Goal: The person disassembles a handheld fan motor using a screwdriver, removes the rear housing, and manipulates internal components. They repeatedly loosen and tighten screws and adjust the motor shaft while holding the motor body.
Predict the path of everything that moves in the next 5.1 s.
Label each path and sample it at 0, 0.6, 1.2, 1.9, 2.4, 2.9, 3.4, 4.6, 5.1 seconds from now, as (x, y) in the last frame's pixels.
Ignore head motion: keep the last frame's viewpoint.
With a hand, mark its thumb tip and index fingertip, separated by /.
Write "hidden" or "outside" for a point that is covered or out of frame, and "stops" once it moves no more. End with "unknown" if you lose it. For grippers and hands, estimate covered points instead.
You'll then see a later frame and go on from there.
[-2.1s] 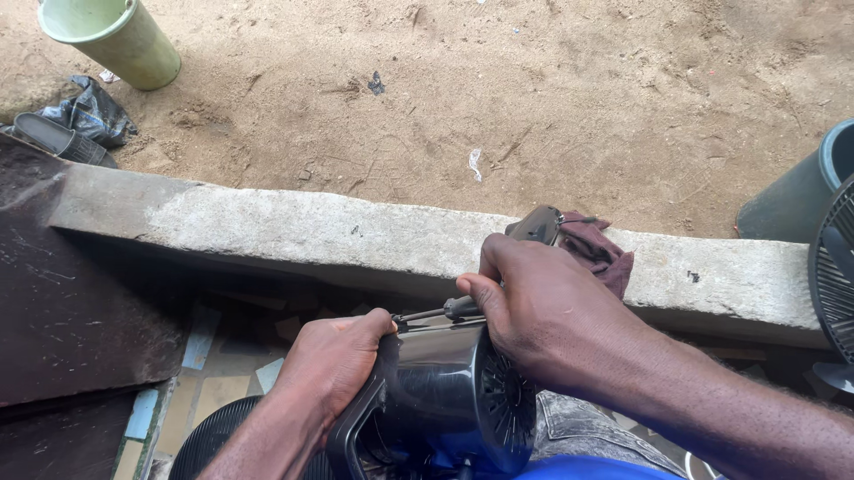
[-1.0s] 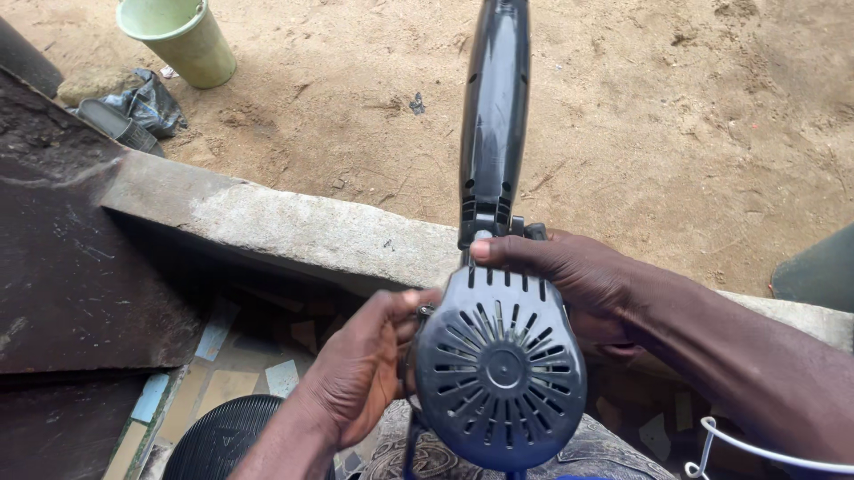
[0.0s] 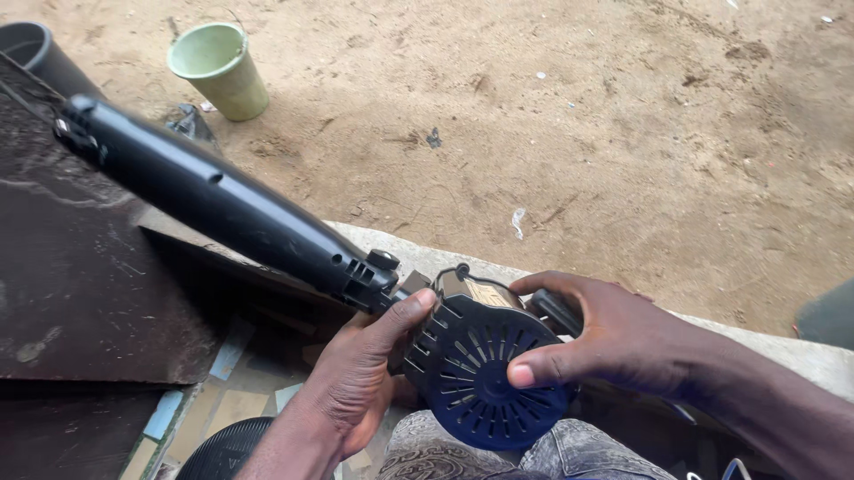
black fan motor with neck column: (474, 353) (520, 408) (409, 378) (368, 279) (365, 266) (354, 270) (434, 328) (606, 407) (561, 431)
black screwdriver: (558, 313) (560, 306) (503, 311) (494, 320) (489, 326) (510, 307) (546, 275) (666, 372) (697, 362)
left hand: (422, 296)/(426, 313) (487, 333)/(491, 388) (340, 350)/(368, 378) (300, 272)/(326, 288) (294, 266)/(321, 285) (281, 279)/(311, 295) (364, 303)/(391, 324) (532, 351)/(541, 376) (522, 369)/(533, 394)
right hand: (520, 376)/(515, 301) (589, 414)/(530, 328) (450, 280)/(452, 277) (398, 260)/(402, 259) (405, 260)/(411, 264) (420, 242)/(426, 249) (502, 240)/(512, 243) (553, 363)/(564, 361) (555, 358)/(571, 369)

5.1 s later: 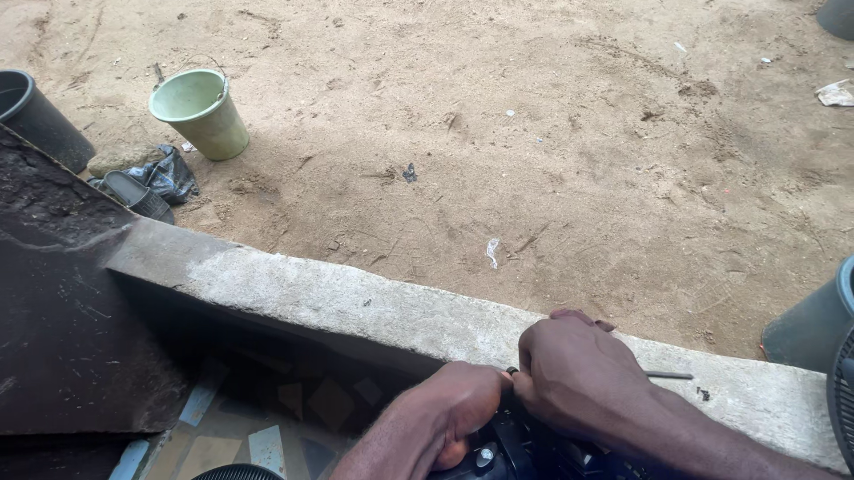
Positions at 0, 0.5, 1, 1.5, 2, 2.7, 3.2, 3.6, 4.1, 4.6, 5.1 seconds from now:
black fan motor with neck column: (540, 453) (561, 466) (575, 457) (562, 445) (504, 436) (522, 415) (559, 440) (550, 462) (549, 457) (565, 459) outside
black screwdriver: (660, 375) hidden hidden hidden hidden hidden hidden (684, 424) (675, 411) (615, 385) (565, 365)
small metal screw: hidden hidden hidden hidden hidden hidden hidden hidden (517, 374) (524, 382) (527, 421)
left hand: (500, 392)/(512, 417) (503, 401)/(508, 435) (510, 383)/(514, 423) (488, 381)/(491, 408) (458, 358)/(458, 384) (460, 360)/(461, 390) (476, 380)/(480, 414) (490, 386)/(490, 425) (502, 358)/(502, 401) (506, 379)/(475, 432) (493, 407)/(480, 436)
right hand: (529, 378)/(545, 388) (517, 405)/(550, 415) (523, 401)/(544, 402) (513, 380)/(538, 391) (482, 358)/(503, 379) (476, 353)/(505, 371) (514, 374)/(544, 388) (526, 388)/(544, 409) (517, 379)/(537, 383) (529, 387)/(547, 403) (526, 429)/(548, 435)

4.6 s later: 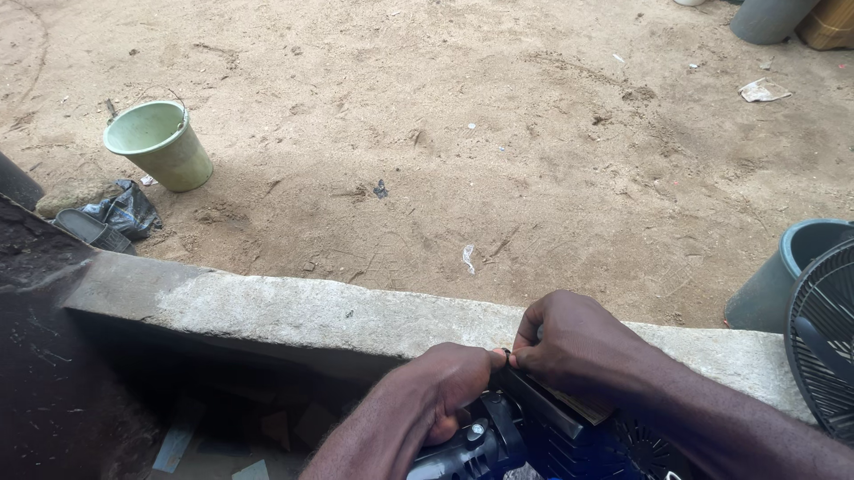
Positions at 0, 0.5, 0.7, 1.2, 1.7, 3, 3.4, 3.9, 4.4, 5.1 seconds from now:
black fan motor with neck column: (554, 424) (567, 451) (568, 454) (559, 437) (538, 424) (524, 421) (520, 421) (502, 383) (499, 368) (502, 376)
black screwdriver: (591, 344) (544, 333) (575, 333) (572, 374) (557, 367) (550, 364) (544, 363) (520, 344) (520, 333) (518, 328)
small metal screw: (508, 355) (515, 391) hidden hidden hidden hidden hidden hidden hidden hidden
left hand: (491, 357)/(467, 412) (482, 381)/(472, 415) (486, 394)/(486, 409) (476, 376)/(467, 410) (467, 362)/(461, 396) (485, 362)/(463, 401) (482, 367)/(470, 398) (450, 342)/(450, 371) (448, 337)/(453, 364) (450, 341)/(458, 367)
right hand: (513, 359)/(532, 372) (514, 398)/(536, 402) (568, 348)/(554, 355) (584, 347)/(591, 369) (566, 377)/(575, 375) (549, 375)/(568, 371) (531, 356)/(528, 301) (527, 346)/(537, 315) (524, 342)/(528, 311) (527, 321)/(542, 323)

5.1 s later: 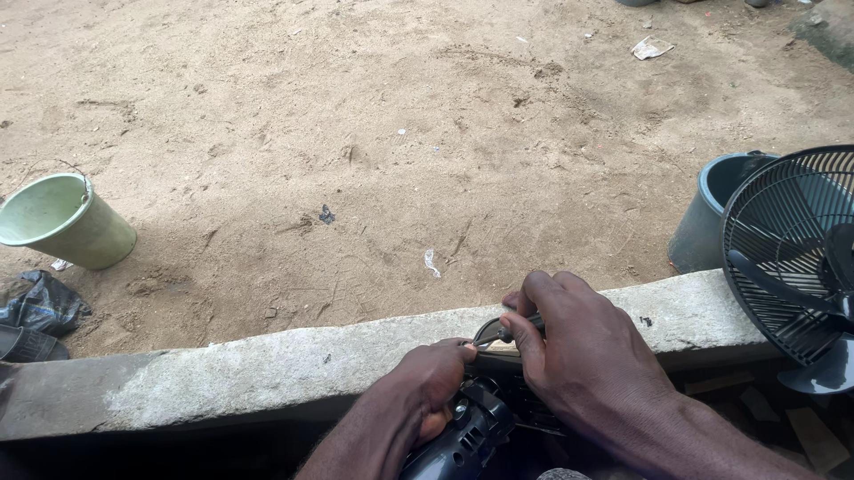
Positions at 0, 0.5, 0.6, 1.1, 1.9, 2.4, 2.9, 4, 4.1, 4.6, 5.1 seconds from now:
left hand: (440, 360)/(454, 383) (439, 357)/(458, 377) (443, 347)/(467, 361) (432, 356)/(447, 376) (427, 367)/(442, 385) (447, 349)/(466, 360) (418, 370)/(433, 383) (416, 374)/(424, 389) (416, 373)/(424, 389) (429, 368)/(435, 387) (438, 360)/(443, 381)
right hand: (511, 325)/(525, 322) (499, 330)/(514, 320) (510, 313)/(523, 326) (509, 339)/(509, 320) (514, 329)/(508, 308) (511, 331)/(511, 314) (514, 330)/(521, 330) (497, 324)/(514, 318) (499, 311)/(509, 316) (505, 326)/(509, 310) (505, 323)/(512, 307)

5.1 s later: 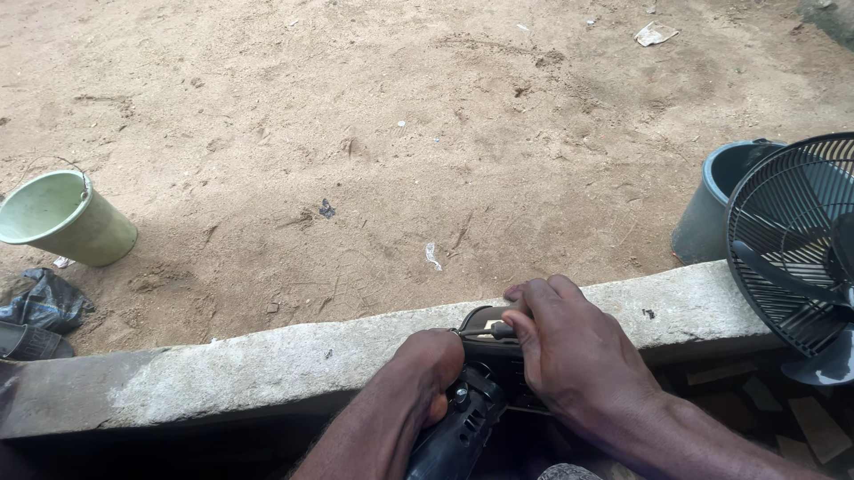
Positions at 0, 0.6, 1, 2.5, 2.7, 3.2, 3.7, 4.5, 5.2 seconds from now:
black fan motor with neck column: (494, 364) (492, 371) (497, 364) (488, 369) (496, 380) (476, 364) (469, 350) (480, 341) (477, 338)
black screwdriver: (500, 332) (501, 337) (506, 335) (488, 338) (493, 340) (489, 331) (479, 323) (494, 308) (486, 304)
left hand: (438, 355)/(444, 376) (443, 349)/(456, 354) (449, 342)/(464, 343) (446, 329)/(458, 338) (441, 339)/(448, 342) (392, 367)/(415, 372) (401, 354)/(422, 358) (394, 362)/(414, 364) (395, 360)/(413, 362)
right hand: (504, 318)/(512, 302) (503, 340)/(505, 307) (509, 333)/(514, 316) (495, 356)/(496, 328) (497, 320)/(516, 331) (497, 331)/(491, 299) (483, 328)/(485, 314) (500, 293)/(515, 284) (485, 297)/(486, 286)

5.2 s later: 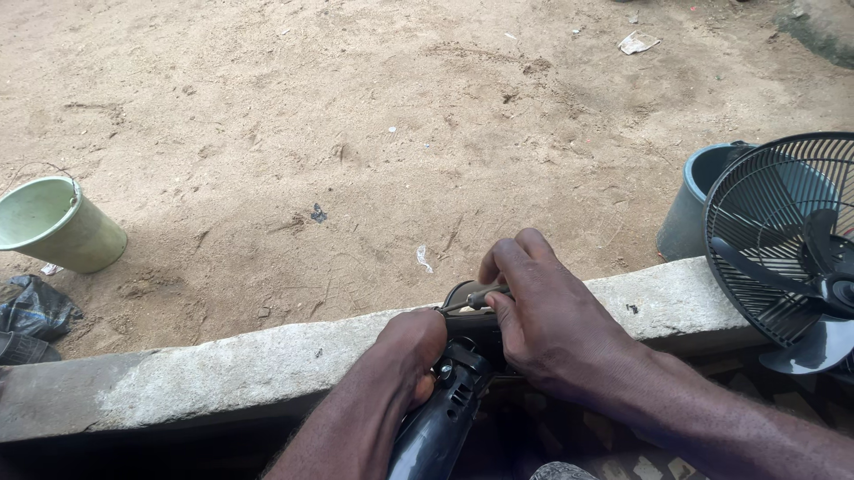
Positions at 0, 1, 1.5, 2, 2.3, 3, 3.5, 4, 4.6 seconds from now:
black fan motor with neck column: (472, 336) (468, 345) (483, 346) (464, 350) (446, 333) (449, 342) (440, 328) (438, 317) (441, 313)
black screwdriver: (479, 299) (467, 316) (482, 313) (469, 315) (444, 319) (453, 314) (448, 307) (442, 300) (434, 288)
left hand: (391, 357)/(409, 360) (433, 314)/(445, 328) (430, 312)/(440, 320) (424, 312)/(428, 319) (405, 310)/(419, 317) (399, 323)/(407, 330) (395, 321)/(402, 317) (397, 313)/(406, 308) (400, 297)/(402, 289)
right hand: (478, 291)/(479, 282) (471, 314)/(491, 312) (491, 324)/(493, 308) (486, 337)/(484, 316) (451, 338)/(450, 318) (465, 325)/(472, 306) (460, 322)/(463, 297) (451, 309)/(457, 285) (446, 321)/(445, 297)

